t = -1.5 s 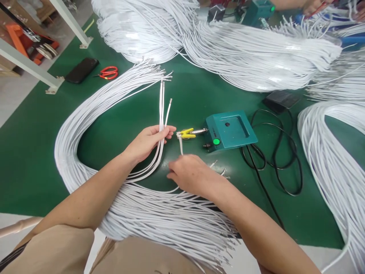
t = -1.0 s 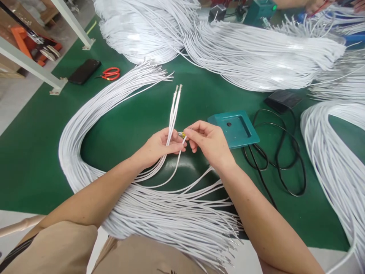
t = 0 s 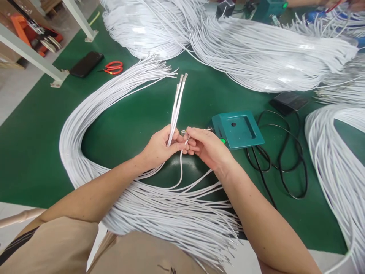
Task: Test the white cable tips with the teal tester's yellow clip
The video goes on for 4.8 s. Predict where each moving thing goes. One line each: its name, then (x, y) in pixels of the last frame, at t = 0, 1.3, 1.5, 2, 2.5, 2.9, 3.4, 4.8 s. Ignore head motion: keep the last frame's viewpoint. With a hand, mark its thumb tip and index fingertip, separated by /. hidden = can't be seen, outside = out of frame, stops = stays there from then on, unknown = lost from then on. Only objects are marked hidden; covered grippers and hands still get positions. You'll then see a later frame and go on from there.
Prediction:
left hand: (188, 145)/(174, 139) (183, 140)/(180, 130) (183, 141)/(181, 131) (179, 135)/(177, 125) (178, 130)/(180, 131) (183, 138)/(182, 137) (184, 141)/(172, 134) (188, 140)/(175, 137)
right hand: (187, 127)/(187, 141) (202, 131)/(195, 135) (201, 130)/(195, 134) (211, 122)/(211, 110) (176, 176)/(187, 186) (188, 132)/(191, 140) (184, 130)/(186, 130) (191, 125)/(187, 136)

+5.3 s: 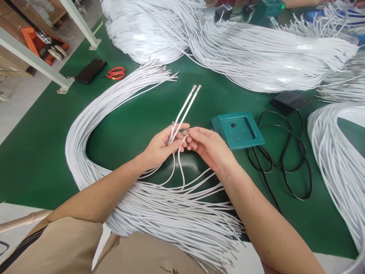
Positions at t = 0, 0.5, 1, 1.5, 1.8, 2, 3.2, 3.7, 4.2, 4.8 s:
left hand: (184, 143)/(188, 127) (183, 141)/(187, 130) (184, 141)/(184, 134) (182, 138)/(181, 130) (181, 140)/(180, 131) (180, 140)/(180, 132) (180, 133)/(181, 133) (183, 144)/(180, 140) (181, 136)/(166, 133) (187, 144)/(173, 137)
right hand: (189, 129)/(189, 137) (186, 132)/(186, 138) (189, 132)/(188, 135) (197, 133)/(194, 130) (202, 133)/(197, 135) (203, 133)/(198, 136) (177, 175)/(183, 182) (184, 140)/(183, 141) (179, 142)/(181, 147) (185, 132)/(188, 139)

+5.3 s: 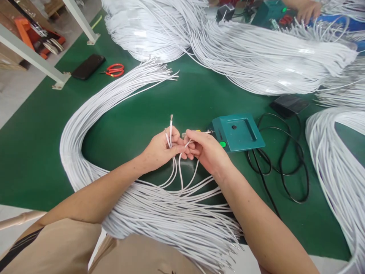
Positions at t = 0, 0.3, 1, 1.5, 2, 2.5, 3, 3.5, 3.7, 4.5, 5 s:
yellow test clip: (196, 133) (196, 133) hidden hidden hidden hidden (190, 135) stops
left hand: (190, 147)/(173, 141) (188, 146)/(173, 140) (188, 143)/(174, 137) (187, 141)/(173, 137) (184, 141)/(173, 138) (186, 142)/(173, 138) (184, 142)/(176, 135) (186, 141)/(176, 138) (186, 141)/(176, 138) (185, 142)/(174, 139) (184, 139)/(182, 134)
right hand: (187, 128)/(188, 144) (190, 129)/(191, 144) (192, 128)/(186, 137) (188, 132)/(184, 131) (186, 135)/(186, 138) (185, 134)/(186, 140) (194, 134)/(191, 130) (200, 136)/(193, 130) (201, 135)/(193, 133) (217, 125)/(220, 109) (227, 122)/(216, 119)

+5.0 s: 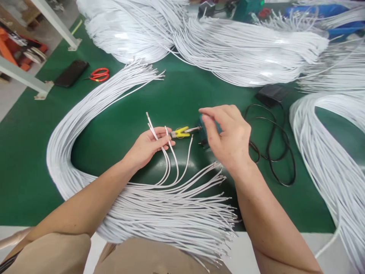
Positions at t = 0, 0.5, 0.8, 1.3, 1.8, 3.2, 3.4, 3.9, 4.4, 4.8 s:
small bunch of white cables: (161, 147) (162, 151) (170, 157) (168, 153) (173, 171) (183, 243) (173, 225) (164, 176) (160, 153) (160, 149)
left hand: (172, 137)/(170, 132) (172, 141)/(173, 142) (180, 151)/(181, 149) (180, 145)/(179, 140) (201, 176)/(200, 160) (208, 236)/(196, 206) (198, 224)/(195, 173) (176, 165)/(178, 138) (166, 145)/(161, 126) (168, 140)/(162, 125)
right hand: (208, 116)/(199, 113) (173, 187)/(172, 192) (180, 177)/(189, 174) (191, 173)/(185, 173) (187, 209)/(182, 202) (219, 241)/(213, 226) (204, 207)/(198, 199) (179, 148)/(178, 148) (176, 129)/(175, 127) (185, 128)/(183, 129)

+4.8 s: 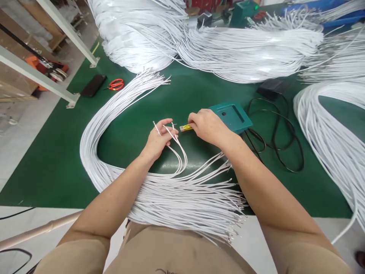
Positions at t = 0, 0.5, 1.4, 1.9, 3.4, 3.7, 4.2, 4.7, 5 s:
small bunch of white cables: (172, 142) (176, 144) (174, 145) (175, 150) (167, 144) stops
left hand: (179, 132)/(173, 122) (183, 135)/(178, 125) (181, 136)/(176, 125) (186, 141)/(188, 133) (180, 136)/(173, 118) (181, 138)/(174, 117) (181, 138)/(176, 118) (180, 137)/(179, 121) (178, 135)/(179, 128)
right hand: (192, 123)/(191, 124) (197, 125)/(193, 127) (202, 120)/(201, 110) (191, 172)/(188, 175) (174, 119)/(175, 127) (166, 122)/(176, 133) (174, 118)/(178, 133) (176, 127)/(177, 132) (181, 131)/(183, 137)

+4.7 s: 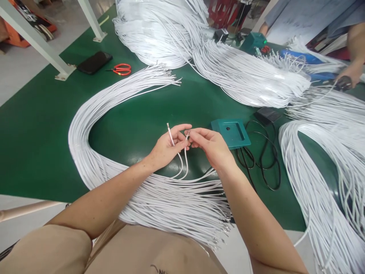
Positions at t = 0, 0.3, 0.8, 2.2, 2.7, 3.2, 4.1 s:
small bunch of white cables: (176, 148) (175, 148) (175, 148) (180, 148) stops
left hand: (190, 143)/(191, 127) (187, 140)/(187, 132) (188, 141)/(185, 130) (188, 136)/(189, 134) (189, 137)/(188, 132) (184, 133)/(179, 121) (184, 136)/(185, 126)
right hand: (190, 132)/(188, 137) (191, 136)/(189, 142) (201, 133)/(199, 134) (197, 179)/(193, 180) (183, 127)/(184, 132) (182, 112)/(180, 125) (187, 127)/(186, 134)

